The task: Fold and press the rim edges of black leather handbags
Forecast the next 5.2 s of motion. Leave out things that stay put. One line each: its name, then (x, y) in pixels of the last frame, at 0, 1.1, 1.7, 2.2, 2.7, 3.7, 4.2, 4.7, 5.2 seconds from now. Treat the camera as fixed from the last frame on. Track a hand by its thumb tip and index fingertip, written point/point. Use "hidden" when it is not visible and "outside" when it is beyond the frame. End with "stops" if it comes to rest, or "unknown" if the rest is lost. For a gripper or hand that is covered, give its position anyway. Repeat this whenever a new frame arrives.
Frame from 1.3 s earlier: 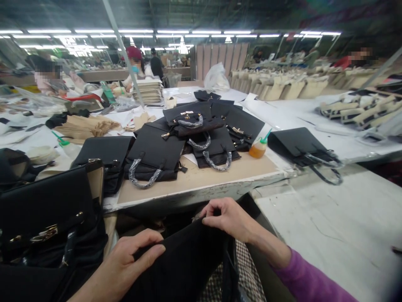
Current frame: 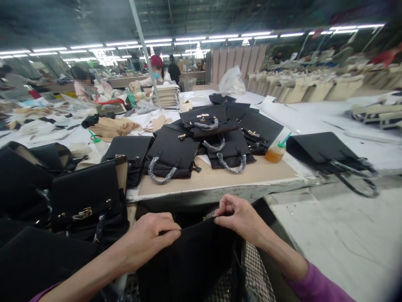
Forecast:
black leather handbag: (187, 262) (209, 250) (233, 264) (245, 280) (261, 288) (265, 289) (260, 290) (255, 292) (258, 290)
left hand: (178, 230)/(176, 247) (218, 217)/(206, 223) (187, 213)/(179, 212) (216, 238)/(237, 234) (239, 255)/(240, 258) (267, 275)/(264, 272) (252, 263)/(256, 274) (251, 265)/(254, 272) (276, 274)/(260, 275)
right hand: (217, 220)/(222, 215) (248, 253)/(249, 245) outside/(279, 260) outside/(272, 266) (292, 282)/(286, 265) (291, 278)/(283, 278) (288, 280)/(279, 280) (281, 291)/(270, 291) (283, 286)/(271, 285)

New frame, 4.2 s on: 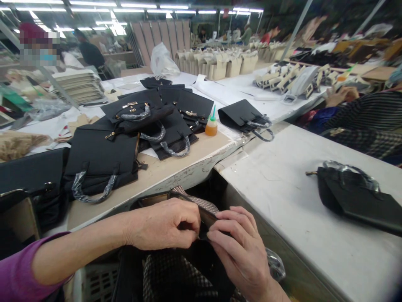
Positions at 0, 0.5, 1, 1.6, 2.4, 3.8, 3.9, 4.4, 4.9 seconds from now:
black leather handbag: (196, 256) (190, 262) (192, 259) (190, 261) (187, 261) (184, 253) (184, 250) (191, 242) (196, 241)
left hand: (189, 236)/(192, 244) (188, 239)/(189, 244) (202, 237)/(196, 243) (187, 231)/(184, 238) (183, 240)/(179, 242) (182, 207)/(186, 208) (182, 201)/(186, 201) (183, 189)/(172, 209) (191, 211)/(186, 219)
right hand: (217, 232)/(209, 238) (211, 245)/(202, 252) (213, 240)/(203, 246) (212, 248)/(202, 254) (213, 244)/(203, 251) (214, 237)/(207, 242) (215, 235)/(209, 239) (222, 227)/(216, 228) (225, 218)/(225, 204)

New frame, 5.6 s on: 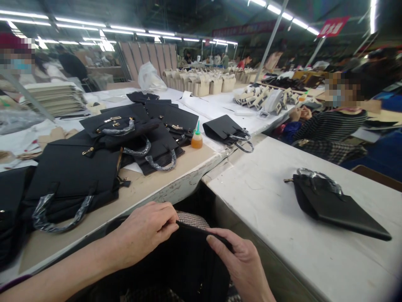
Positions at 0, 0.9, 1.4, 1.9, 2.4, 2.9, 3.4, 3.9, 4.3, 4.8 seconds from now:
black leather handbag: (183, 267) (181, 275) (162, 271) (165, 269) (170, 272) (172, 273) (174, 269) (174, 272) (175, 275) (169, 279)
left hand: (174, 224)/(173, 230) (176, 233)/(171, 239) (156, 234)/(151, 236) (155, 226)/(151, 233) (155, 226)/(152, 234) (152, 229)/(149, 236) (151, 228)/(149, 235) (151, 230)/(151, 237) stops
right hand: (207, 237)/(203, 231) (204, 244)/(206, 258) (182, 240)/(187, 253) (181, 237)/(195, 249) (182, 239)/(201, 250) (169, 236)/(190, 239) (177, 233)/(188, 242) (182, 238)/(185, 244) (181, 241)/(182, 245) (163, 243)/(156, 240)

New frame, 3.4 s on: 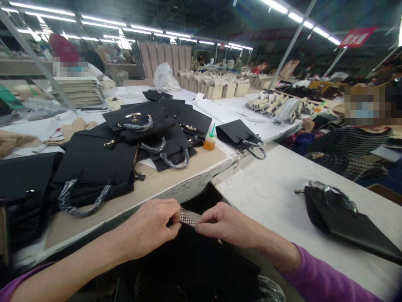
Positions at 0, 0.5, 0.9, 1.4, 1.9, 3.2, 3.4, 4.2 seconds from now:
black leather handbag: (198, 264) (197, 267) (197, 270) (193, 272) (179, 263) (164, 260) (172, 264) (172, 255)
left hand: (174, 222)/(173, 229) (175, 225)/(174, 230) (174, 226)/(173, 232) (175, 225)/(174, 231) (165, 225)/(165, 230) (140, 243)/(148, 232) (150, 247)/(158, 234) (157, 229)/(156, 221)
right hand: (200, 230)/(210, 240) (205, 236)/(207, 242) (203, 239)/(203, 242) (187, 238)/(179, 234) (185, 231)/(174, 233) (176, 233)/(167, 235) (185, 232)/(177, 235) (175, 220)/(172, 219)

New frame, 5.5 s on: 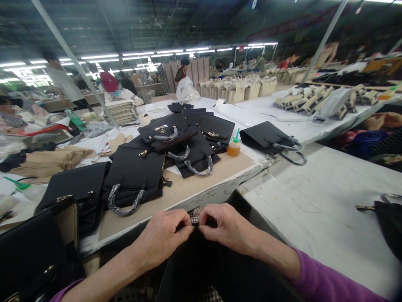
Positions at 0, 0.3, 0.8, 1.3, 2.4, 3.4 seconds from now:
black leather handbag: (207, 267) (206, 266) (198, 262) (197, 264) (206, 263) (191, 271)
left hand: (189, 226)/(187, 233) (189, 225)/(185, 229) (184, 230)/(183, 230) (183, 232)/(179, 233) (192, 228)/(192, 235) (167, 239)/(169, 249)
right hand: (205, 228)/(203, 229) (202, 226)/(201, 226) (196, 226)/(191, 224) (195, 228)/(190, 225) (206, 230)/(202, 236) (186, 240)/(179, 235)

